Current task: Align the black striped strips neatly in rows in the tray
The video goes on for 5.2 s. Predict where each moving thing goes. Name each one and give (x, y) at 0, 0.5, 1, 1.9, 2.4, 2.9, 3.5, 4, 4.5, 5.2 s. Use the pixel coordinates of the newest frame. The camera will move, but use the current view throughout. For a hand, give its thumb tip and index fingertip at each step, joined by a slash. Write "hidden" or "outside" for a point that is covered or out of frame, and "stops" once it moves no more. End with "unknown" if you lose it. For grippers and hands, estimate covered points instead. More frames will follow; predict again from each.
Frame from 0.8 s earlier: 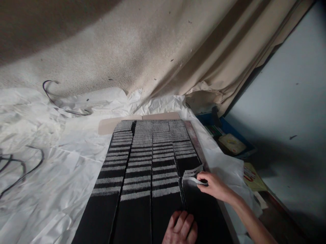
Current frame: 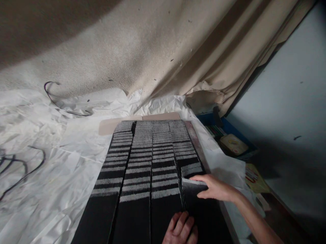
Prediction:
black strip with grey end: (203, 211) (203, 212) (202, 212) (199, 206) (199, 206) (199, 206) (198, 199) (199, 198) (197, 201) (199, 202)
black strip with grey end: (191, 167) (191, 167) (191, 167) (191, 167) (191, 167) (191, 167) (197, 165) stops
left hand: (194, 230)/(197, 228) (194, 230)/(197, 228) (194, 234)/(197, 231) (194, 229)/(198, 229) (194, 228)/(198, 229) (197, 226)/(196, 224) (182, 167)/(184, 169) (186, 169)/(185, 169) (187, 169)/(184, 169) (187, 169)/(185, 165)
right hand: (199, 194)/(190, 185) (196, 190)/(194, 189) (196, 180)/(194, 181) (198, 177)/(196, 173) (198, 175)/(198, 174) (198, 176)/(196, 173) (199, 175)/(197, 172) (200, 174)/(200, 173) (200, 179)/(197, 176) (208, 180)/(203, 179)

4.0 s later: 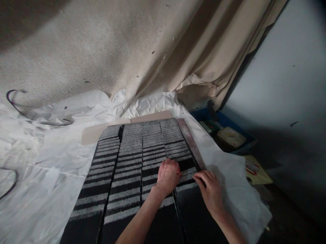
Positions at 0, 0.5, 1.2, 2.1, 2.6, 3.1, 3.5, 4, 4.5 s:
black strip with grey end: (194, 211) (192, 214) (194, 215) (194, 218) (195, 219) (195, 221) (195, 222) (193, 224) (193, 224)
black strip with grey end: (187, 177) (187, 177) (188, 178) (191, 179) (191, 180) (192, 180) (192, 183) (190, 189) (190, 189)
black strip with grey end: (187, 171) (187, 172) (188, 172) (192, 173) (193, 174) (195, 175) (195, 178) (195, 180) (200, 182)
left hand: (180, 173)/(178, 173) (181, 174)/(178, 173) (181, 173)/(178, 169) (179, 174)/(181, 173) (181, 172)/(182, 173) (180, 172)/(182, 175) (180, 171)/(182, 174) (180, 172)/(183, 175) (186, 172)/(185, 166)
right hand: (196, 177)/(195, 177) (195, 184)/(192, 181) (204, 184)/(198, 184) (191, 194)/(188, 188) (193, 198)/(186, 188) (189, 194)/(185, 187) (191, 201)/(187, 191) (193, 206)/(187, 196) (191, 205)/(187, 196)

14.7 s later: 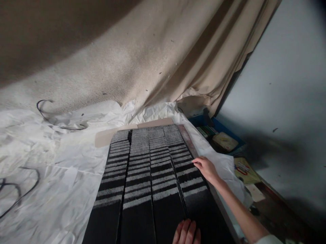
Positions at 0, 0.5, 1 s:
right hand: (195, 165)/(192, 166) (201, 183)/(198, 181) (199, 180)/(196, 176)

